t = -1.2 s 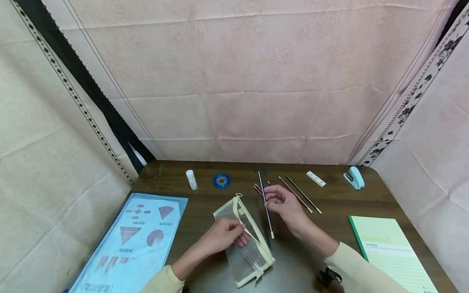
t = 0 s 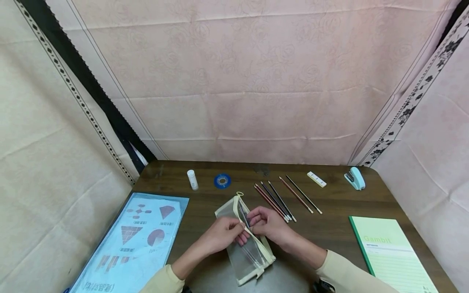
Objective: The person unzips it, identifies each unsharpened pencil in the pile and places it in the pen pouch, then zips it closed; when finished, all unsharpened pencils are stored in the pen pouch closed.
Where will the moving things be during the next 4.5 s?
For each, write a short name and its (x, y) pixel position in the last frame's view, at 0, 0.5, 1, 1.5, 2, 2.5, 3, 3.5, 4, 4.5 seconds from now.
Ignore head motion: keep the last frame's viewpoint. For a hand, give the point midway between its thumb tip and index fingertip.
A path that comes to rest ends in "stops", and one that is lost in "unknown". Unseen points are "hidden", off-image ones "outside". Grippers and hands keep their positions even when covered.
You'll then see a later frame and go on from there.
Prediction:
dark green unsharpened pencil: (304, 195) (304, 195) (304, 195) (304, 195) (304, 195) (304, 195) (304, 194) (303, 189) (284, 185) (267, 199)
right hand: (248, 224) (253, 216) (269, 198) (287, 181) (296, 180) (298, 186) (298, 188) (296, 181) (279, 178) (265, 192)

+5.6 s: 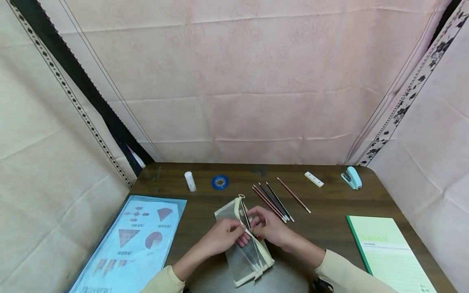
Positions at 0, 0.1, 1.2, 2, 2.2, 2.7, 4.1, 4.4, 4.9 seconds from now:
clear mesh pen pouch with cream trim: (244, 242) (244, 242) (245, 243) (244, 245) (245, 245) (245, 245) (244, 237) (244, 234) (247, 232)
left hand: (246, 233) (246, 233) (248, 234) (246, 233) (243, 215) (243, 199) (242, 193) (239, 190) (237, 188)
right hand: (247, 224) (247, 224) (247, 196) (246, 195) (247, 196) (247, 196) (251, 204) (254, 209) (263, 217)

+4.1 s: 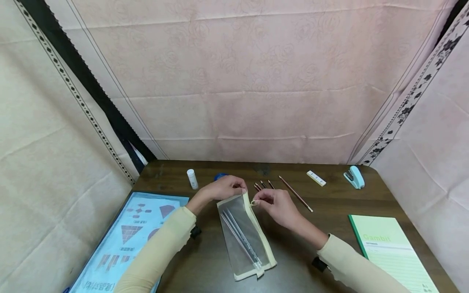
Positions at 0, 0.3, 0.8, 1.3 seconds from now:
left hand: (245, 191) (242, 188) (239, 186) (235, 184)
right hand: (253, 202) (256, 207) (266, 216) (273, 220)

